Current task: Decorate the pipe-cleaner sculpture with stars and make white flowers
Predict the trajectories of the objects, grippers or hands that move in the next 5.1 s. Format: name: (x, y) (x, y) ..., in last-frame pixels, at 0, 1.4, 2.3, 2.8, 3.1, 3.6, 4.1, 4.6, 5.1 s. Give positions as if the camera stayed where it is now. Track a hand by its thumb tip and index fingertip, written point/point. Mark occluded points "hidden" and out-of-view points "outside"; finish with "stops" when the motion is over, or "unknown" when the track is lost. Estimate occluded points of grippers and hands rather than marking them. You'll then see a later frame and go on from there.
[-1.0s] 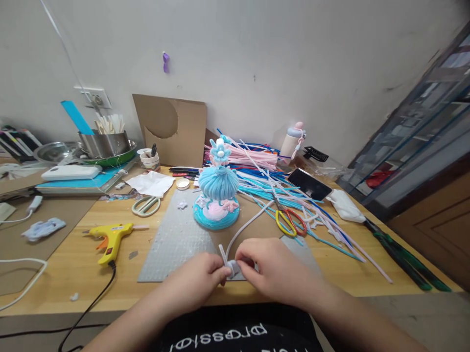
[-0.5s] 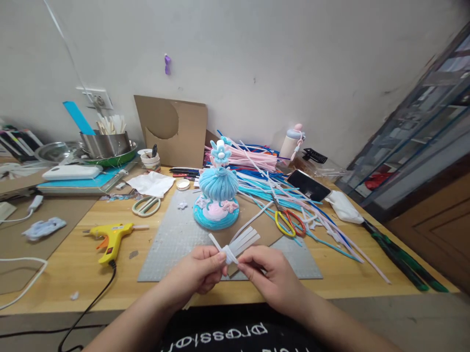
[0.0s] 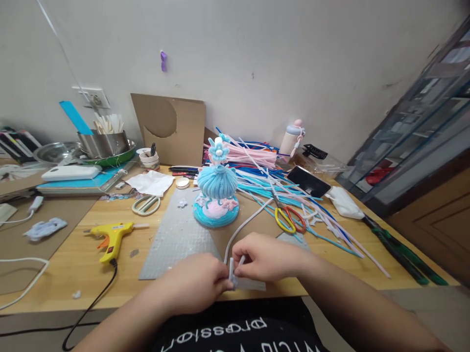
white pipe cleaner: (234, 275) (236, 268) (243, 271) (254, 255) (273, 249) (286, 249) (256, 267) (237, 266) (229, 254)
bunch of translucent glue sticks: (226, 280) (228, 283) (229, 277) (229, 281) (208, 259) (213, 266) (203, 252) (204, 256) (162, 252)
left hand: (233, 285)/(220, 298) (238, 268)/(222, 287) (238, 280)/(230, 290) (226, 278)/(223, 287) (212, 265)/(211, 272) (218, 272)/(214, 282) (211, 252)/(208, 268) (209, 250)/(211, 266) (170, 240)/(167, 252)
right hand: (241, 273)/(240, 275) (244, 268)/(232, 260) (252, 244)/(255, 249) (282, 222)/(283, 228) (309, 234)/(312, 240) (345, 228)/(350, 235) (308, 280)/(294, 273) (247, 272)/(249, 291) (310, 261)/(318, 281)

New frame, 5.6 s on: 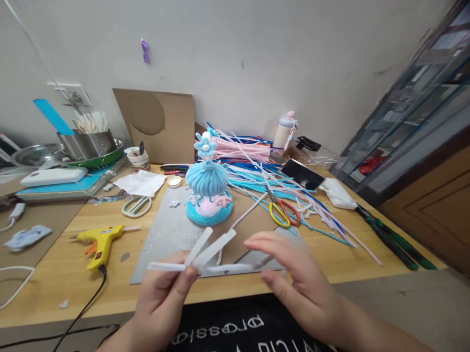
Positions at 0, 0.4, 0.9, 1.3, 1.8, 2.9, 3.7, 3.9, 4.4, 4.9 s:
white pipe cleaner: (231, 268) (221, 259) (231, 238) (226, 238) (218, 240) (228, 255) (223, 249) (229, 256) (225, 247) (220, 253)
bunch of translucent glue sticks: (187, 268) (212, 262) (224, 250) (219, 251) (211, 250) (211, 258) (206, 254) (214, 265) (214, 265) (210, 265)
left hand: (194, 265)/(198, 277) (223, 256)/(218, 278) (231, 250)/(233, 248) (225, 247)/(232, 245) (217, 245)/(226, 249) (219, 247)/(222, 269) (213, 239)/(220, 250) (229, 259)/(228, 276) (229, 255)/(229, 269) (216, 246)/(218, 267)
right hand: (264, 277)/(247, 250) (222, 252)/(215, 245) (230, 228)/(229, 240) (226, 226)/(226, 238) (215, 242)/(209, 228) (222, 247)/(216, 245) (224, 253)/(234, 263) (234, 258)/(242, 259) (235, 255)/(242, 263) (226, 262)/(228, 268)

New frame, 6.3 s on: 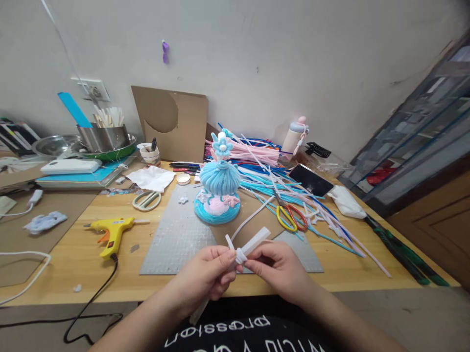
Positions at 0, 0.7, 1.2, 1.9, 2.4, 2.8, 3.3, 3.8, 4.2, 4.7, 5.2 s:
white pipe cleaner: (240, 256) (239, 257) (243, 276) (236, 247) (235, 259) (235, 256) (234, 232) (243, 243) (244, 244) (248, 231) (255, 229)
bunch of translucent glue sticks: (228, 268) (223, 266) (227, 280) (222, 261) (228, 276) (228, 274) (222, 253) (222, 268) (221, 270) (228, 262) (239, 250)
left hand: (238, 249)/(239, 271) (237, 254)/(229, 275) (241, 271)/(239, 295) (231, 244)/(233, 263) (237, 257)/(227, 279) (239, 257)/(237, 290) (236, 229)/(232, 244) (242, 226)/(241, 241) (244, 225)/(243, 241) (247, 220)/(245, 235) (253, 223)/(253, 233)
right hand: (244, 265)/(244, 270) (254, 265)/(250, 273) (246, 281)/(247, 283) (253, 256)/(248, 262) (246, 258)/(241, 265) (245, 258)/(241, 264) (237, 233)/(241, 244) (254, 247)/(243, 234) (249, 247)/(238, 239) (248, 236)/(246, 241) (250, 236)/(249, 245)

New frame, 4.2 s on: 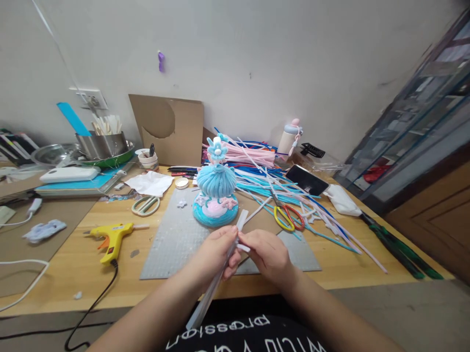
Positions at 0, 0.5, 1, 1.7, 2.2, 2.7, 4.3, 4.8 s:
white pipe cleaner: (241, 244) (245, 232) (252, 229) (243, 237) (247, 235) (249, 270) (269, 240) (254, 238)
bunch of translucent glue sticks: (220, 271) (226, 263) (237, 251) (234, 252) (235, 251) (233, 277) (151, 251) (178, 211)
left hand: (241, 226)/(240, 242) (244, 221)/(243, 236) (250, 224)/(250, 234) (242, 232)/(246, 240) (248, 244)/(246, 233) (244, 284)/(239, 290) (165, 248)/(157, 258) (183, 208)/(171, 216)
right hand: (246, 248)/(236, 240) (245, 237)/(243, 242) (247, 236)/(246, 246) (248, 248)/(243, 240) (253, 236)/(253, 244) (239, 280)/(240, 274) (259, 237)/(258, 240) (253, 247)/(244, 232)

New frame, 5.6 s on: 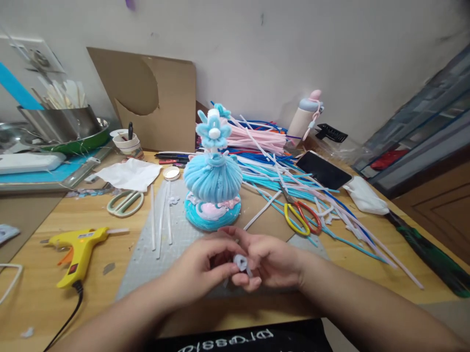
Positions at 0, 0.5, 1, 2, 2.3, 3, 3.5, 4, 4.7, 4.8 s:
white pipe cleaner: (241, 263) (225, 237) (229, 246) (231, 258) (231, 257) (228, 247) (234, 249) (234, 255) (230, 252) (231, 253)
left hand: (241, 266)/(245, 260) (223, 236)/(224, 236) (230, 247)/(229, 241) (230, 250)/(228, 265) (232, 253)/(226, 261) (233, 244)/(223, 250) (235, 248)/(230, 256) (236, 257)/(233, 256) (229, 256)/(226, 258) (226, 256)/(225, 260)
right hand: (252, 269)/(222, 235) (235, 244)/(230, 233) (235, 242)/(236, 243) (239, 252)/(238, 254) (237, 261)/(242, 259) (232, 250)/(235, 252) (236, 251)/(244, 255) (236, 256)/(245, 261) (229, 257)/(232, 253) (226, 262)/(228, 250)

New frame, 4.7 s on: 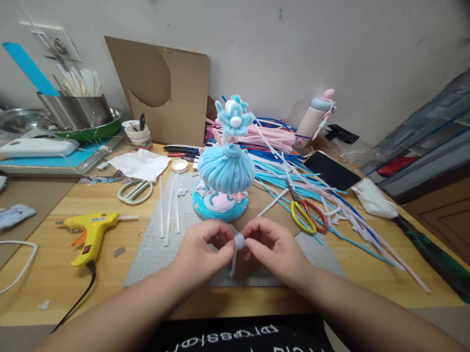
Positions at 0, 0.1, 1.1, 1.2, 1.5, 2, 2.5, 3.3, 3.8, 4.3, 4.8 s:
white pipe cleaner: (239, 241) (241, 242) (244, 237) (245, 236) (242, 234) (239, 229) (240, 233) (239, 234) (239, 246) (236, 244) (243, 258)
left hand: (238, 244)/(235, 246) (236, 244)/(234, 248) (240, 245)/(238, 243) (238, 244)/(239, 241) (235, 240)/(234, 245) (235, 234)/(232, 240) (241, 235)/(232, 241) (235, 232)/(233, 239) (244, 248)/(240, 246) (241, 249)/(239, 248) (248, 260)/(239, 268)
right hand: (239, 245)/(242, 241) (236, 250)/(238, 238) (241, 241)/(243, 245) (241, 239)/(244, 245) (239, 239)/(236, 240) (241, 232)/(239, 241) (245, 237)/(242, 246) (241, 234)/(239, 240) (248, 232)/(248, 239) (244, 249)/(248, 260) (251, 256)/(262, 264)

